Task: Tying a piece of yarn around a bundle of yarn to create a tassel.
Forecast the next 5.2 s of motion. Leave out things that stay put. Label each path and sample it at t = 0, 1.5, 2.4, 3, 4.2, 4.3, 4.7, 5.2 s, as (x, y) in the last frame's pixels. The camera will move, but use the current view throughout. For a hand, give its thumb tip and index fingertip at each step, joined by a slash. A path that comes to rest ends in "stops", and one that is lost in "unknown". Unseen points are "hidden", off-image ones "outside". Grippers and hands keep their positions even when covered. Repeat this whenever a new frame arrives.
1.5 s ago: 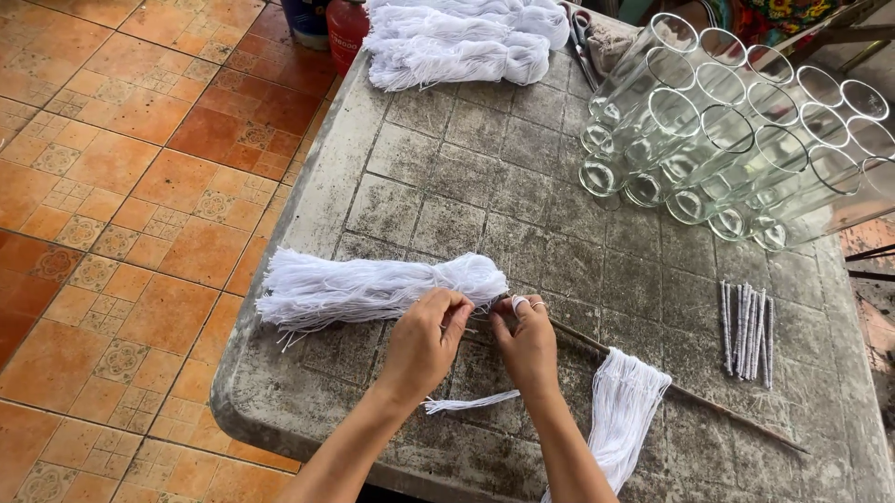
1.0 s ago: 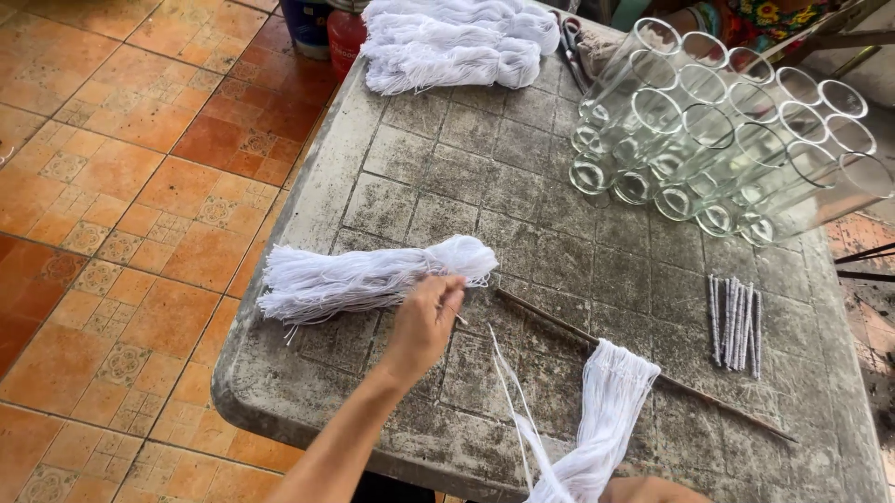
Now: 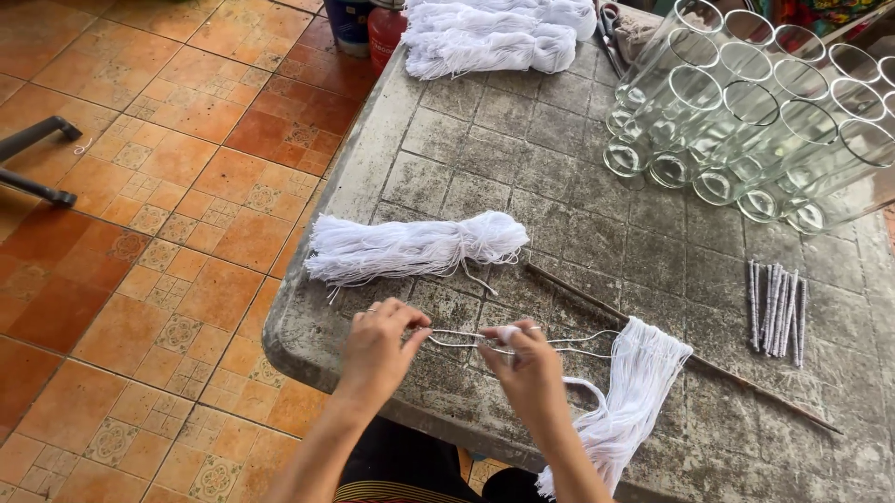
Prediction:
small bunch of knotted white yarn strands: (582, 384) (616, 345) (570, 378) (574, 364) (561, 427) (565, 427) (568, 397) (530, 414)
white yarn strand: (461, 340) (525, 371) (462, 410) (550, 365) (528, 346) (527, 343) (538, 380) (524, 354)
left hand: (428, 337)/(424, 321) (475, 347)/(478, 336) (529, 379)/(530, 370) (543, 372)/(537, 371) (503, 331)/(507, 341) (495, 326)/(501, 333) (519, 349)/(517, 359) (522, 352)/(528, 331)
right hand: (485, 350)/(484, 334) (577, 348)/(592, 353) (541, 383)/(539, 374) (547, 367)/(551, 358) (548, 363)/(539, 364) (555, 362)/(550, 365) (566, 363)/(548, 335) (533, 368)/(524, 375)

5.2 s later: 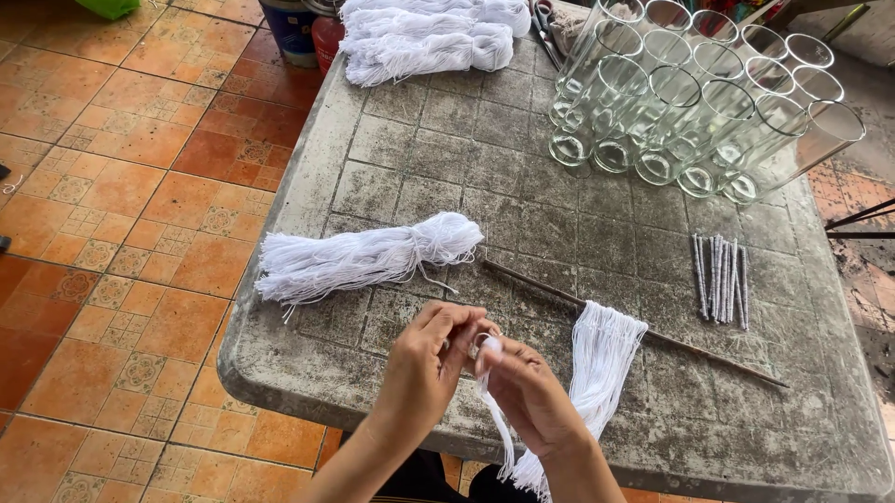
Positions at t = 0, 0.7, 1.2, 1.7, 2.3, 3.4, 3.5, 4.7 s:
small bunch of knotted white yarn strands: (489, 398) (481, 400) (463, 322) (462, 320) (553, 361) (517, 347) stops
white yarn strand: hidden hidden hidden (448, 323) (513, 319) (408, 337) (411, 338) (471, 358)
left hand: (476, 340)/(480, 319) (494, 365)/(495, 344) (450, 283)/(444, 295) (430, 263)/(439, 265) (458, 331)/(473, 309) (395, 339)/(388, 337) (410, 341)/(403, 340) (480, 389)/(488, 386)
right hand: (489, 353)/(481, 361) (502, 326)/(485, 311) (470, 267)/(476, 253) (467, 379)/(475, 378) (572, 322)/(571, 309) (416, 341)/(424, 334) (411, 346)/(413, 338) (479, 360)/(468, 353)

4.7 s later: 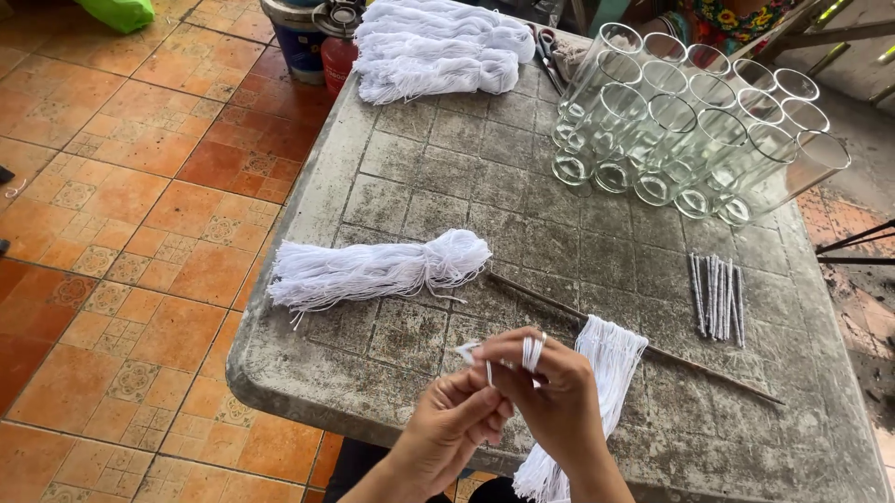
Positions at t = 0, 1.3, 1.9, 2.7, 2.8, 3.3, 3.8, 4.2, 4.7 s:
small bunch of knotted white yarn strands: (531, 355) (539, 364) (523, 362) (527, 367) (528, 360) (524, 361) (520, 349) (517, 349) (528, 391)
white yarn strand: (482, 363) (505, 370) (496, 370) (499, 370) (489, 352) (484, 358) hidden hidden hidden
left hand: (491, 394)/(498, 391) (499, 369)/(509, 361) (482, 361)/(488, 372) (486, 371)/(485, 381) (486, 369)/(484, 379) (475, 373)/(470, 374) (504, 370)/(501, 358) (497, 368)/(485, 366) (449, 293)/(445, 292)
right hand: (491, 364)/(481, 357) (513, 375)/(511, 371) (507, 365)/(511, 379) (509, 379)/(492, 361) (494, 378)/(493, 369) (490, 375)/(494, 378) (564, 327)/(493, 309) (558, 324)/(512, 315) (516, 385)/(522, 403)

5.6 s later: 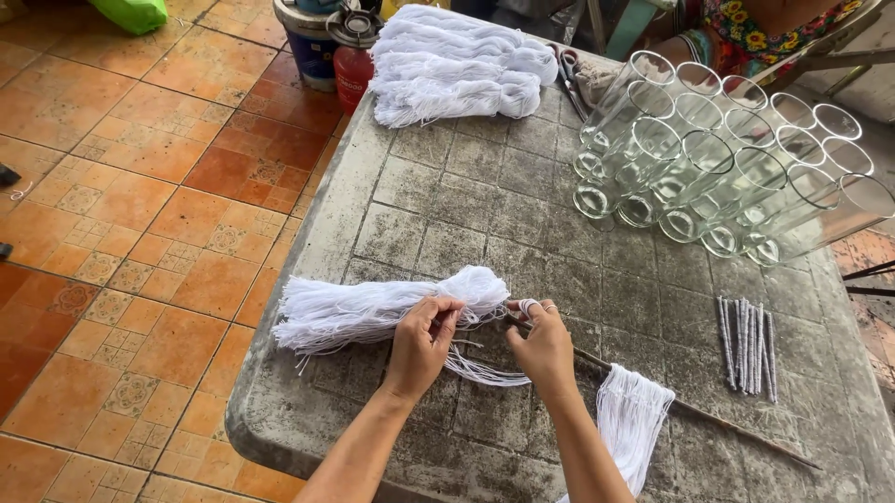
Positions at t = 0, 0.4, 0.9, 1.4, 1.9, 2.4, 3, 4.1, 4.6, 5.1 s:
small bunch of knotted white yarn strands: (492, 376) (490, 380) (531, 421) (637, 396) (602, 406) (550, 451) (465, 423) (585, 423) (556, 415) (576, 447)
white yarn strand: hidden (482, 321) (495, 416) (556, 409) (487, 418) (429, 411) (533, 431) (510, 438) (510, 460) (483, 480)
left hand: (455, 311)/(463, 310) (456, 313)/(464, 312) (458, 315)/(460, 302) (504, 412)/(527, 396) (380, 408)/(383, 392) (403, 391)/(395, 389) (431, 427)/(430, 419) (500, 440)/(503, 427) (489, 465)/(497, 464) (515, 458)/(524, 450)
right hand: (512, 331)/(508, 312) (497, 329)/(498, 320) (567, 438)/(559, 452) (600, 410)/(605, 390) (569, 414)/(569, 398) (448, 426)/(451, 405) (436, 445)/(435, 431) (548, 432)/(531, 407) (506, 426)/(506, 404) (525, 458)/(522, 451)

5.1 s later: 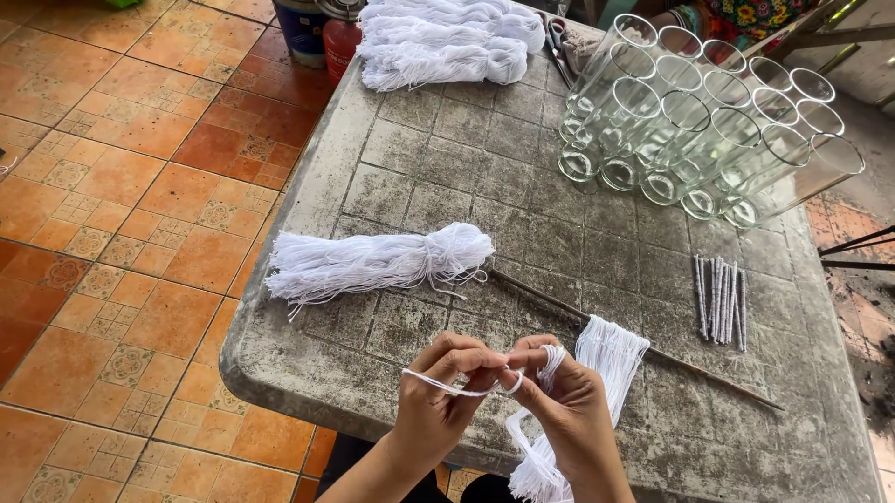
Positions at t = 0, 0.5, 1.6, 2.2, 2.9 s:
small bunch of knotted white yarn strands: (551, 363) (558, 363) (533, 359) (531, 363) (524, 369)
white yarn strand: (464, 391) (523, 370) (512, 379) (497, 369) (491, 366)
left hand: (493, 368)/(501, 360) (517, 379)/(513, 377) (522, 387)/(508, 372) (482, 358)/(469, 356) (473, 371)/(469, 354)
right hand: (503, 374)/(501, 369) (516, 368)/(518, 362) (516, 358)/(513, 376) (508, 378)/(503, 376) (514, 359)/(497, 351)

